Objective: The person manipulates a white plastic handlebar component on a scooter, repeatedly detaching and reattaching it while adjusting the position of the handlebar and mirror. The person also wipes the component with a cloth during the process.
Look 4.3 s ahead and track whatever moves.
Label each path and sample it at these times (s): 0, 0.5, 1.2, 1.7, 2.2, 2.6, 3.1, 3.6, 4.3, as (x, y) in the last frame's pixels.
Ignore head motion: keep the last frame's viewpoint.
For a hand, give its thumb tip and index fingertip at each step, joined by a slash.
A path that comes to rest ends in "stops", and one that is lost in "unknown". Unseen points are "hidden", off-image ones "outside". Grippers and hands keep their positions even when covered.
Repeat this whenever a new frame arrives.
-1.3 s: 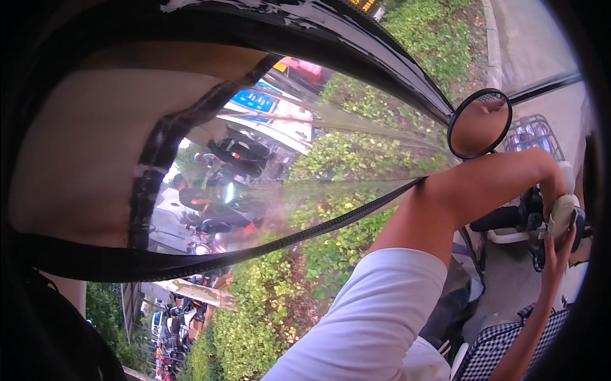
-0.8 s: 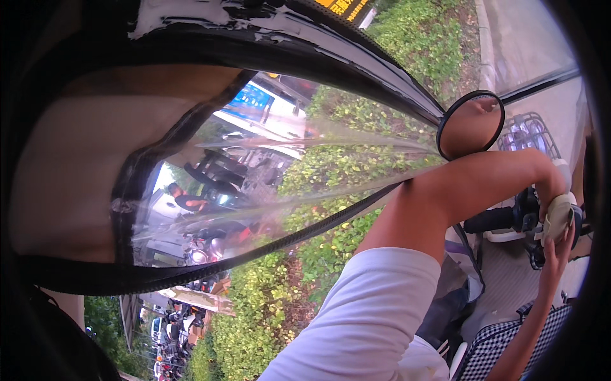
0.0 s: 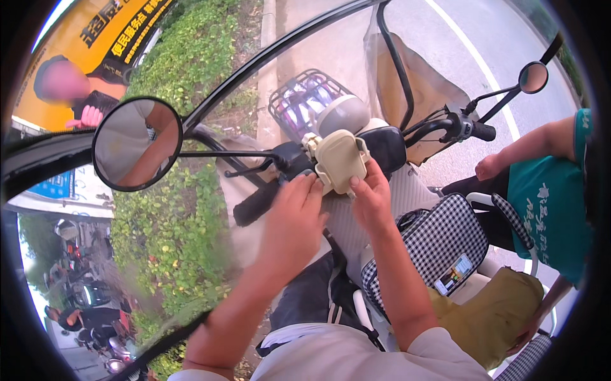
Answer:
cream plastic phone holder: (341, 160) (356, 155) (353, 159) (340, 164) (330, 169) (328, 167) (333, 171) (334, 170) (330, 165)
left hand: (321, 209)/(316, 178) (329, 190)/(318, 163) (332, 191)/(325, 168) (323, 197)/(316, 170) (316, 198)/(307, 174) (314, 200)/(306, 172) (319, 202)/(308, 172) (313, 202)/(314, 181) (326, 200)/(302, 168)
right hand: (352, 179)/(350, 151) (373, 176)/(361, 151) (375, 183)/(351, 153) (364, 194)/(347, 153) (353, 196)/(340, 155) (355, 199)/(337, 151) (366, 200)/(346, 166) (365, 195)/(344, 162) (351, 167)/(345, 151)

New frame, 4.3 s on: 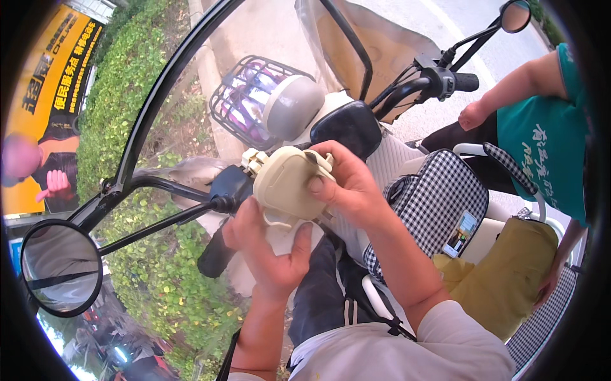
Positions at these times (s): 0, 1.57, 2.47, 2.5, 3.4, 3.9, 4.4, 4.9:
cream plastic phone holder: (291, 182) (339, 161) (331, 165) (332, 164) (340, 164) (336, 164) (300, 180) (300, 180)
left hand: (300, 224)/(258, 196) (334, 208)/(319, 185) (333, 208)/(299, 173) (333, 208)/(299, 172) (335, 210)/(315, 186) (333, 212)/(300, 188) (329, 304)/(321, 285) (324, 337)/(320, 330)
right hand: (318, 182)/(305, 156) (384, 155)/(362, 145) (368, 172)/(357, 151) (368, 172)/(357, 151) (384, 170)/(369, 157) (366, 176)/(349, 159) (355, 286)/(358, 266) (385, 296)/(387, 284)

